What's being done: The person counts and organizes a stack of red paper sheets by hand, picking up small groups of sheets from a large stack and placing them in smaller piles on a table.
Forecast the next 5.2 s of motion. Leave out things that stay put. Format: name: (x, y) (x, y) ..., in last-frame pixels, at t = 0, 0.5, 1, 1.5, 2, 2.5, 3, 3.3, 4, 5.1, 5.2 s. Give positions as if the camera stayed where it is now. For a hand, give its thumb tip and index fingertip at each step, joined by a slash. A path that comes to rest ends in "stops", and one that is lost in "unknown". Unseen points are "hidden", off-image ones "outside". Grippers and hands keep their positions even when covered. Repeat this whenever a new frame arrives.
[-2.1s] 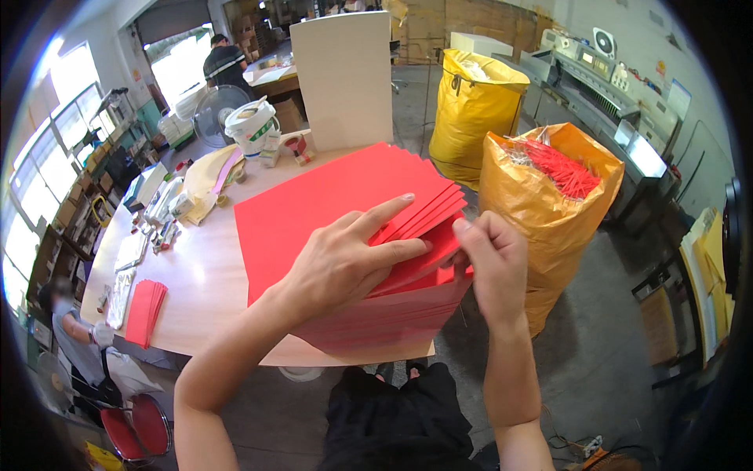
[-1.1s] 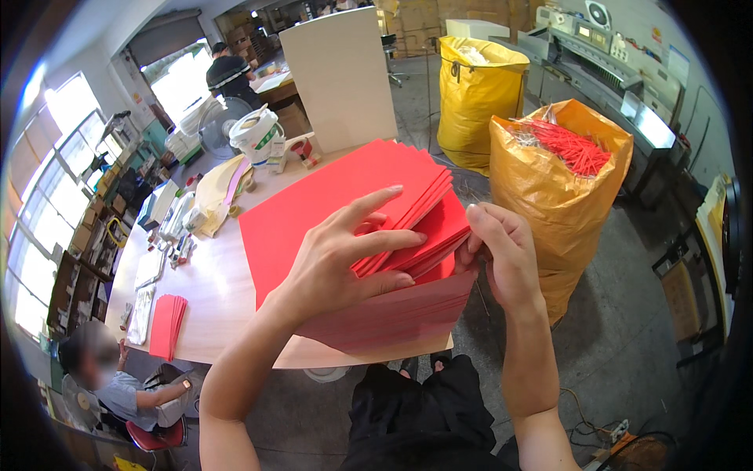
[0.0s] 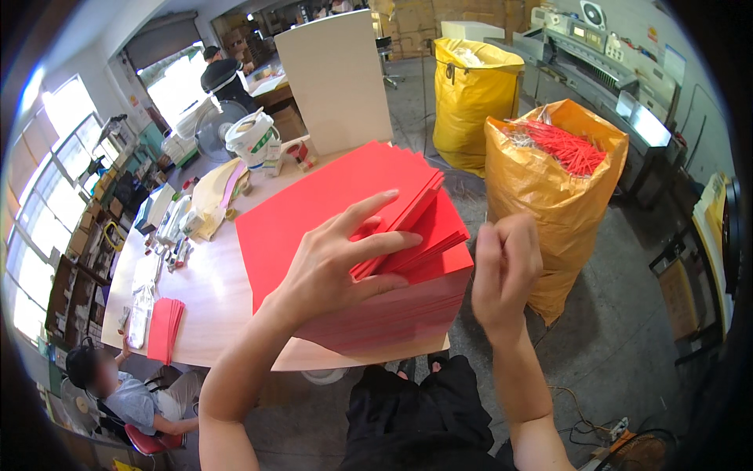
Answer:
batch of red paper sheets: (335, 212) (335, 223) (306, 243) (269, 300) (171, 322) (239, 336) (252, 336) (267, 345) stops
left hand: (396, 287)/(412, 241) (393, 285)/(416, 220) (264, 307)/(262, 299) (280, 337)/(312, 321) (222, 352)/(231, 333) (269, 364)/(270, 353) (273, 366)/(280, 358) (261, 382)/(265, 379) (230, 317)/(254, 295) (247, 310)/(238, 280) (246, 314)/(236, 283)
right hand: (486, 228)/(489, 245) (427, 309)/(409, 276) (424, 299)/(427, 276) (422, 298)/(435, 260) (430, 287)/(426, 252) (432, 286)/(429, 248) (517, 284)/(519, 270) (470, 394)/(483, 395) (458, 436)/(474, 437) (473, 426)/(482, 427) (470, 383)/(469, 386)

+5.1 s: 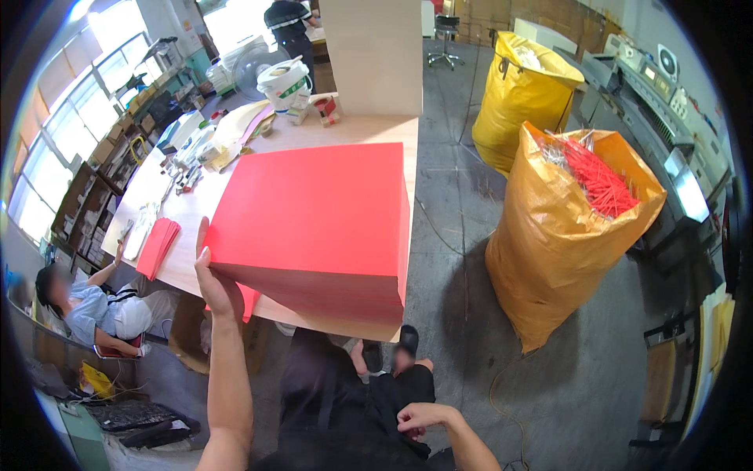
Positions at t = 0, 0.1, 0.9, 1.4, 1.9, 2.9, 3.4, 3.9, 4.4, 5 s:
batch of red paper sheets: hidden hidden hidden hidden hidden (298, 208) (295, 210) (284, 221) stops
left hand: (204, 249)/(208, 219) (202, 252)/(205, 222) (233, 268)/(251, 250) (237, 257)/(259, 238) (289, 277)/(305, 272) (302, 248)/(311, 241) (299, 249)/(312, 234) (307, 289)/(315, 232) (307, 294)/(309, 237) (301, 270)/(312, 236)
right hand: (397, 427)/(406, 432) (404, 385)/(405, 387) (436, 182)/(411, 184) (454, 200)/(433, 198) (412, 281)/(406, 271) (393, 279)/(429, 297) (391, 265)/(433, 297) (381, 226)/(389, 271) (389, 219)/(392, 269) (383, 210)/(389, 264)

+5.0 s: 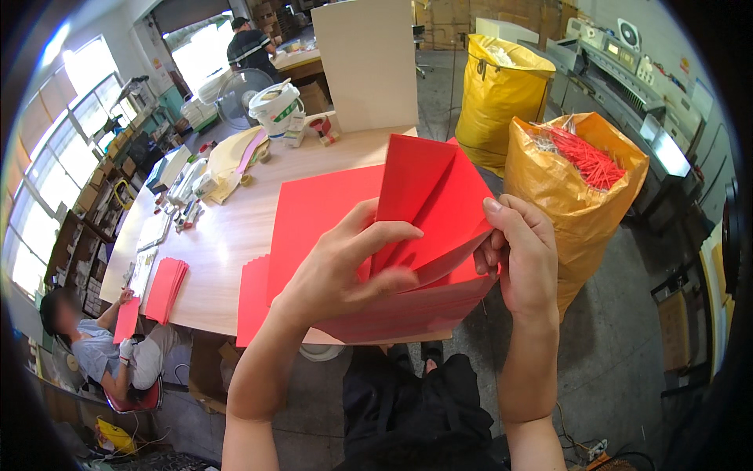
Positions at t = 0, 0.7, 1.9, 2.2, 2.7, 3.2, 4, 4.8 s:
batch of red paper sheets: (376, 218) (382, 217) (378, 213) (366, 209) (371, 207) (371, 207) (372, 206) (376, 200)
left hand: (397, 270)/(412, 233) (409, 289)/(410, 241) (416, 268)/(426, 210) (399, 252)/(429, 236) (420, 288)/(426, 241) (408, 267)/(430, 228) (413, 284)/(423, 238) (411, 264)/(427, 200)
right hand: (489, 196)/(499, 241) (443, 281)/(459, 262) (496, 263)/(516, 276) (458, 220)/(479, 238) (494, 197)/(493, 234) (504, 196)/(493, 237) (466, 264)/(480, 253) (493, 255)/(517, 271)

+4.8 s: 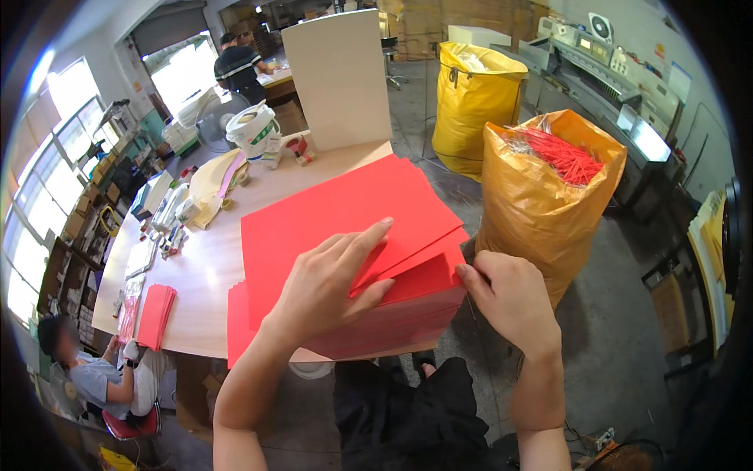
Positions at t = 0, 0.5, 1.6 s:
left hand: (381, 281)/(390, 218) (369, 265)/(395, 254) (378, 283)/(395, 253)
right hand: (462, 265)/(488, 278) (441, 220)/(453, 258) (451, 219)/(457, 255)

